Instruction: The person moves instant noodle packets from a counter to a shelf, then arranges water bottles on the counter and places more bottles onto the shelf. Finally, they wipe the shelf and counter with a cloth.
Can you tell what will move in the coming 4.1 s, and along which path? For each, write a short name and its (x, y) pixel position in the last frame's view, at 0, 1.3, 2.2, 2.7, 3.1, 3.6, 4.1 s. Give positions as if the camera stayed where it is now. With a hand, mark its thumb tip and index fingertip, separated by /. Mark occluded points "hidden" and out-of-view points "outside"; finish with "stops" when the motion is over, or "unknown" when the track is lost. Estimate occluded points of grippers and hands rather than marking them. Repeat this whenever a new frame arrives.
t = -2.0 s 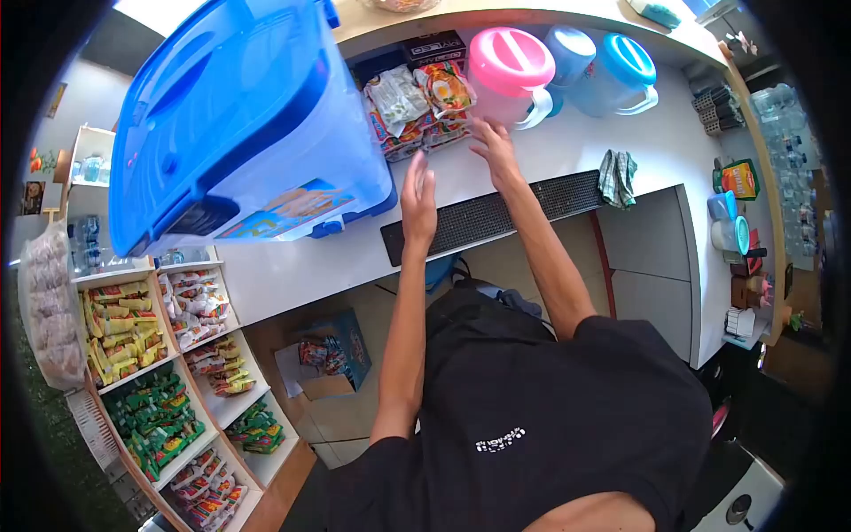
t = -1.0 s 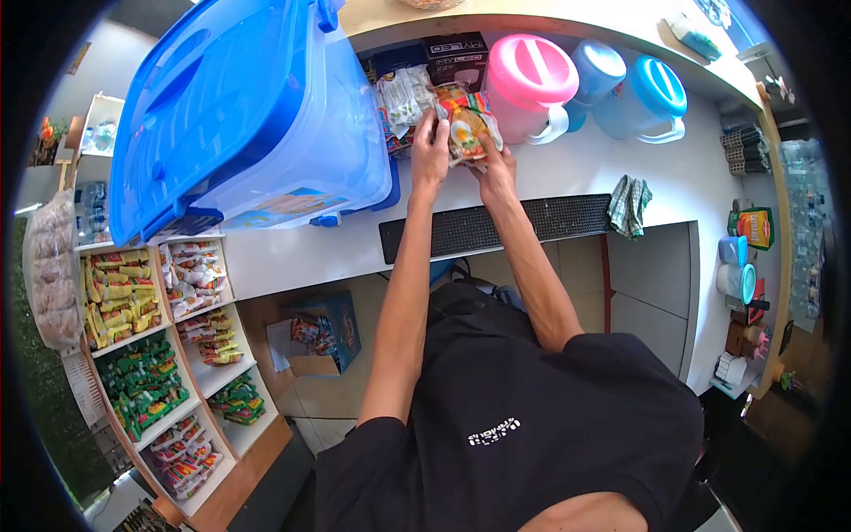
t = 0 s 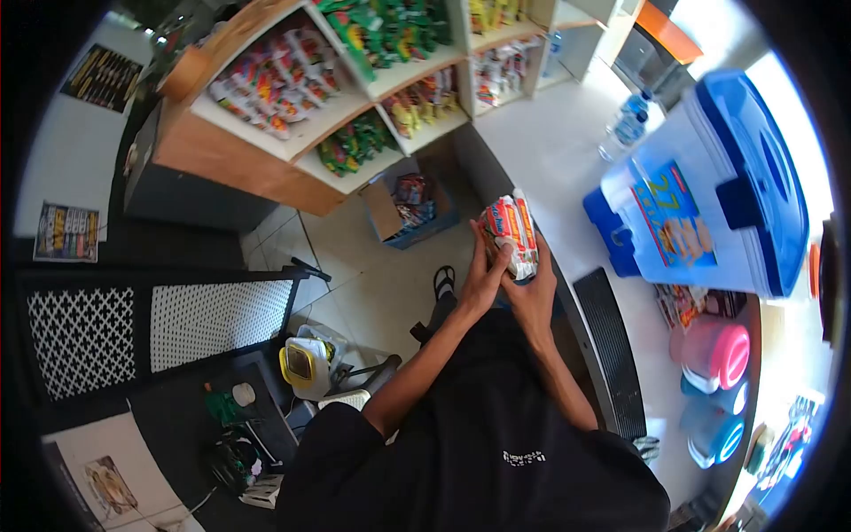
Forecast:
white and red instant noodle packets: (511, 235) (300, 42) (285, 43) stops
left hand: (507, 245)/(475, 220) (267, 64)/(278, 52) (260, 64)/(275, 56) (260, 53)/(276, 50) (261, 51)/(278, 49) (262, 107)/(235, 96) (396, 154)/(391, 135)
right hand: (497, 265)/(534, 230) (296, 82)/(284, 56) (280, 84)/(265, 57) (281, 80)/(264, 57) (278, 79)/(263, 58) (353, 138)/(350, 103) (577, 300)/(573, 294)

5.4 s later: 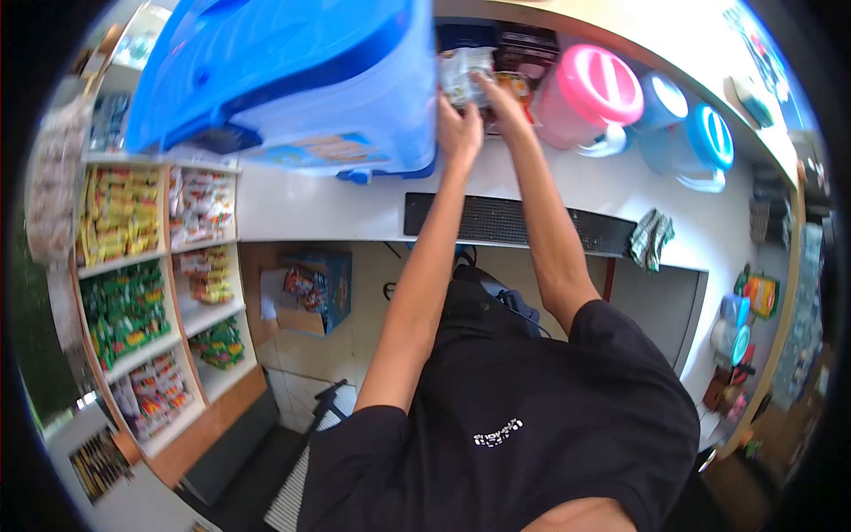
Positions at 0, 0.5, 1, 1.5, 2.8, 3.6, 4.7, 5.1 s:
white instant noodle packets: (464, 76) (501, 125) (372, 247) (205, 290) (191, 280) hidden hidden hidden
stack of red and white noodle packets: (509, 96) (509, 96) (509, 96) (509, 96) (509, 96) (509, 96) (513, 129) (451, 216)
left hand: (472, 101)/(442, 89) (494, 161)/(465, 145) (368, 260)/(343, 244) (216, 309)/(217, 301) (203, 302)/(202, 300) (443, 238)/(446, 219) (441, 211)/(448, 201) (428, 223)/(420, 215)
right hand: (470, 75)/(469, 75) (507, 136)/(502, 125) (376, 260)/(378, 232) (211, 304)/(212, 272) (230, 287)/(232, 285) (500, 200)/(494, 199) (525, 136)/(519, 134) (464, 223)/(471, 211)

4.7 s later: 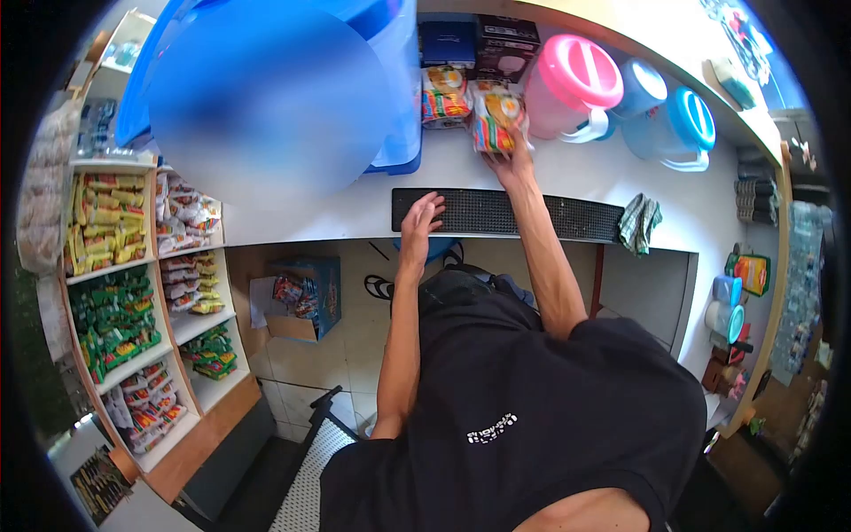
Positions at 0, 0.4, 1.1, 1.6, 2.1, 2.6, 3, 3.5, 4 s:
stack of red and white noodle packets: (497, 120) (435, 209) (210, 312) (180, 323) (185, 322) (193, 316) (212, 326) (215, 321) (205, 295)
left hand: (430, 203)/(435, 193) (417, 215)/(408, 210) (218, 320)/(223, 308) (190, 319)/(192, 323) (197, 322)/(202, 325) (206, 321)/(214, 307) (220, 321)/(230, 305) (226, 321)/(240, 308) (214, 316)/(209, 321)
right hand: (509, 126)/(502, 126) (453, 213)/(459, 202) (233, 325)/(220, 289) (197, 326)/(180, 302) (185, 312)/(186, 297) (196, 310)/(188, 303) (177, 325)/(178, 305) (198, 319)/(206, 304) (219, 294)/(216, 282)

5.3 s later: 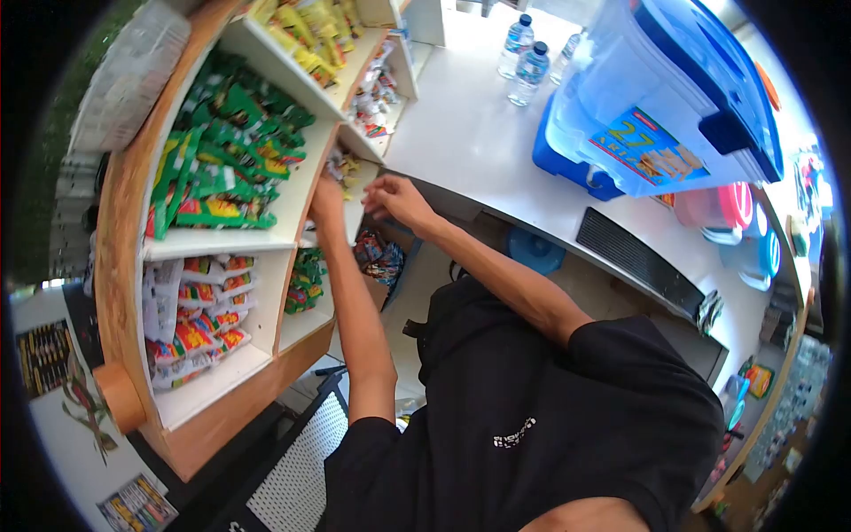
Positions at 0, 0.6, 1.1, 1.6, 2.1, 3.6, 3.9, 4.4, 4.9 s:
red and white instant noodle packet: hidden (670, 184) (670, 184) (670, 184) (670, 184) (665, 182) (659, 194) (660, 235) (647, 230)
red and white instant noodle packet: hidden hidden (661, 162) (655, 157) (655, 184) (624, 225) (624, 227) (642, 229) (636, 234)
left hand: (324, 165)/(315, 162) (427, 204)/(422, 184) (652, 226)/(646, 202) (662, 189)/(640, 165) (648, 206)/(633, 193) (635, 235)/(604, 223) (632, 236)/(606, 220) (646, 237)/(632, 223) (650, 235)/(630, 223)
right hand: (371, 192)/(365, 193) (617, 244)/(604, 241) (678, 183)/(671, 183) (655, 150)/(649, 155) (653, 184)/(646, 180) (653, 192)/(672, 189) (649, 206)/(661, 205) (652, 251)/(660, 231) (640, 260)/(658, 232)

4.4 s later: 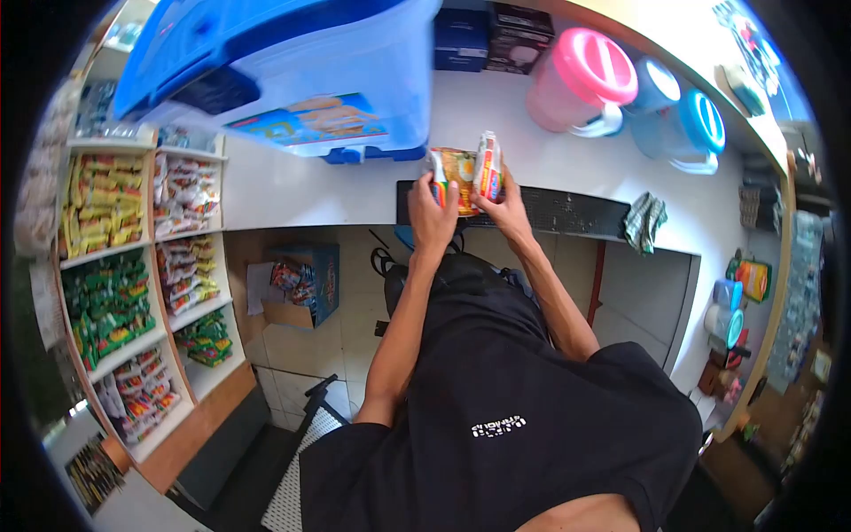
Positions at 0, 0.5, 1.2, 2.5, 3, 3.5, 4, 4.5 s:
red and white instant noodle packet: (488, 168) (454, 173) (273, 265) (168, 272) hidden hidden hidden hidden
red and white instant noodle packet: (437, 178) (421, 192) (270, 302) (174, 312) hidden hidden hidden hidden
left hand: (454, 184)/(433, 175) (438, 185)/(432, 176) (271, 288)/(271, 270) (177, 304)/(172, 298) (174, 296)/(173, 290) (212, 276)/(216, 266) (373, 192)/(391, 194) (428, 199)/(417, 196)
right hand: (471, 196)/(492, 161) (464, 212)/(467, 170) (280, 269)/(277, 240) (167, 271)/(168, 267) (169, 259)/(169, 259) (206, 249)/(213, 255) (448, 197)/(457, 192) (443, 201)/(463, 196)

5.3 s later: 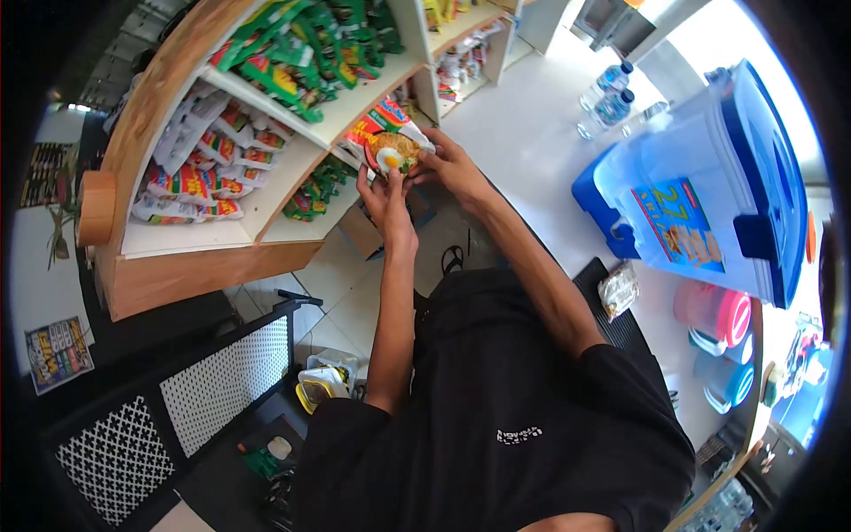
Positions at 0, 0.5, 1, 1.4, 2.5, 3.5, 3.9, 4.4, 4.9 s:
white instant noodle packet: (618, 290) (618, 290) (618, 290) (618, 290) (614, 288) (320, 249) (153, 242) (137, 226) (167, 166)
left hand: (393, 169)/(367, 163) (377, 158)/(349, 149) (378, 167)/(369, 155) (458, 193)/(470, 194) (608, 285)/(597, 276) (338, 286)/(297, 272) (171, 273)/(150, 259) (175, 275)/(150, 250) (161, 272)/(139, 220)
right hand: (420, 153)/(414, 132) (364, 113)/(368, 99) (358, 108)/(358, 110) (469, 170)/(465, 173) (614, 302)/(609, 302) (373, 268)/(360, 221) (184, 231)/(181, 196) (184, 201)/(165, 194) (161, 226)/(142, 208)

